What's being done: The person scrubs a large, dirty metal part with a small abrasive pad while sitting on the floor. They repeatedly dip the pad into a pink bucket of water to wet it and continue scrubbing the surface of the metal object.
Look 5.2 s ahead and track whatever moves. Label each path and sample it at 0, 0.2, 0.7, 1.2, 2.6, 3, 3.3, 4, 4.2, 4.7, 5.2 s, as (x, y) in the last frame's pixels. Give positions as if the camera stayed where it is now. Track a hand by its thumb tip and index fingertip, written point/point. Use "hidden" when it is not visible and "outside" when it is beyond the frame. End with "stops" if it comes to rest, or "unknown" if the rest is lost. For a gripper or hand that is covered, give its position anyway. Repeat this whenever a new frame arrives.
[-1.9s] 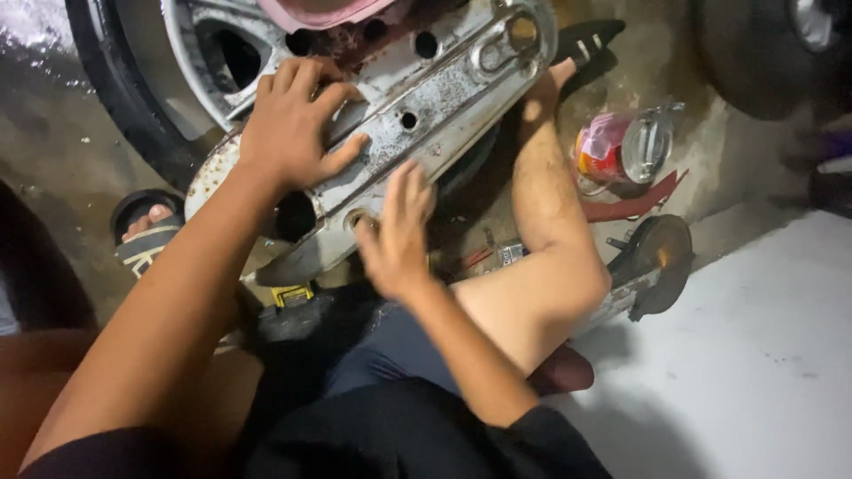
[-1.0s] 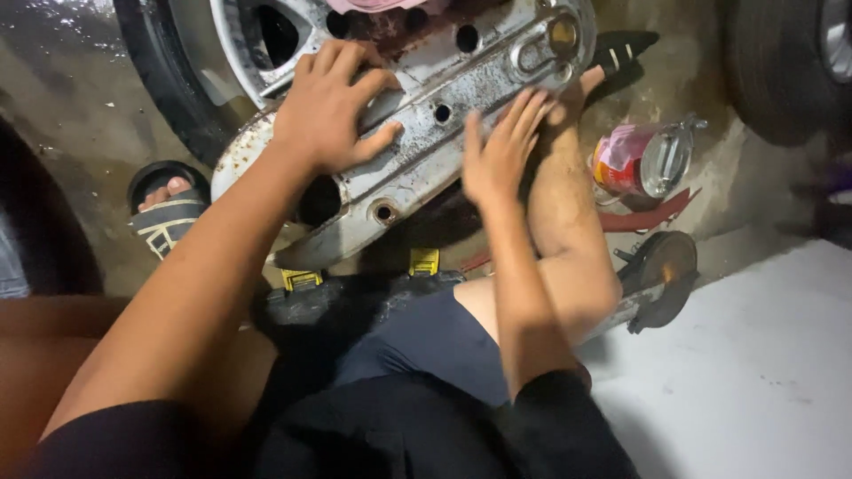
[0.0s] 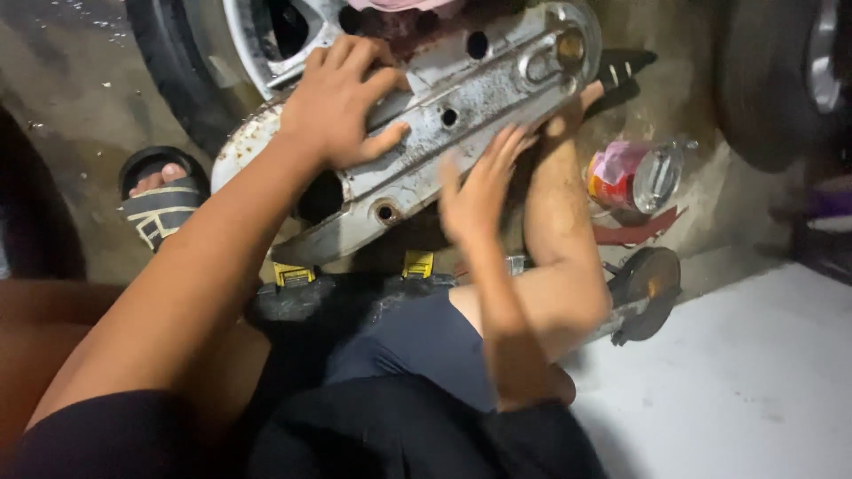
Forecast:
small reddish-brown abrasive pad: (524, 134) (449, 198) (453, 171) (575, 100) (558, 115) (577, 95) (541, 114) (464, 156) (580, 89) (542, 107) (545, 105)
left hand: (406, 128)/(401, 75) (410, 126)/(404, 77) (409, 124)/(399, 76) (409, 120)/(396, 77) (424, 123)/(435, 82) outside outside (536, 65)/(532, 71) outside outside (501, 119)/(498, 102)
right hand: (449, 152)/(514, 131) (382, 227)/(435, 188) (379, 217)/(438, 174) (505, 99)/(567, 95) (477, 129)/(536, 109) (507, 107)/(557, 90) (395, 206)/(472, 143) (385, 202)/(449, 155) (499, 108)/(558, 89) (461, 138)/(520, 112) (431, 151)/(496, 121)

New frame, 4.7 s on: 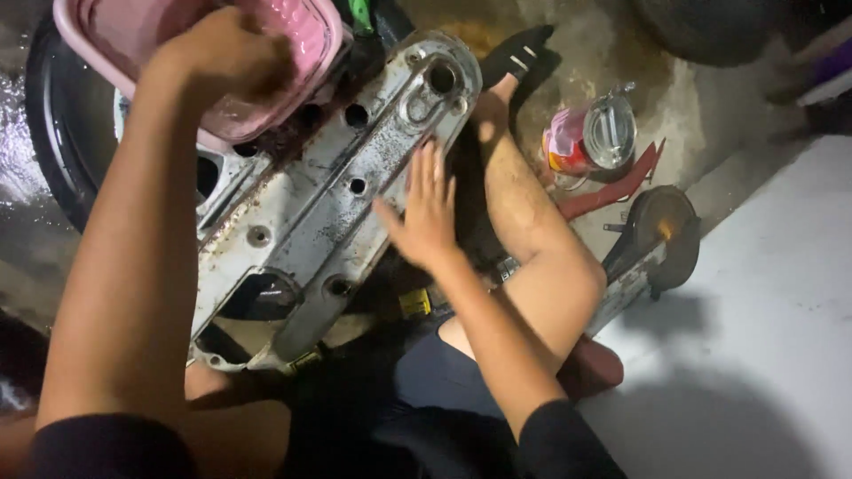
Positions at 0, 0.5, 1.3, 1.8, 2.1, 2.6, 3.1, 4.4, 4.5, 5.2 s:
small reddish-brown abrasive pad: (431, 144) (434, 141) (438, 136) (447, 128) (359, 239) (428, 159) hidden (435, 177) (400, 232) (421, 188)
left hand: (273, 63)/(260, 87) (404, 168)/(398, 153) (334, 199)/(340, 161) stops
right hand: (371, 202)/(418, 154) (353, 222)/(404, 168) (378, 166)/(432, 134) (392, 159)/(438, 128) (316, 304)/(356, 240) (364, 206)/(419, 161) (407, 122)/(462, 97) (379, 211)/(432, 174) (360, 260)/(408, 216) (370, 224)/(412, 181)

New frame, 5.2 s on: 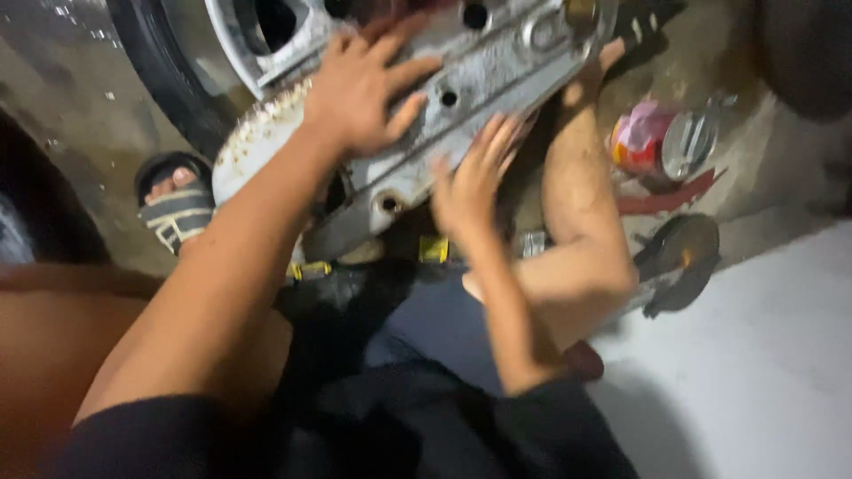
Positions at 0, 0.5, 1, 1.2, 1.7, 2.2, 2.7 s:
small reddish-brown abrasive pad: (514, 122) (425, 182) (513, 115) (454, 154) (452, 174) (507, 132) (567, 66)
right hand: (444, 142)/(504, 111) (362, 232)/(420, 177) (425, 152)/(494, 112) (398, 195)/(450, 149) (386, 216)/(446, 168) (427, 164)/(497, 127) (500, 81)/(562, 62)

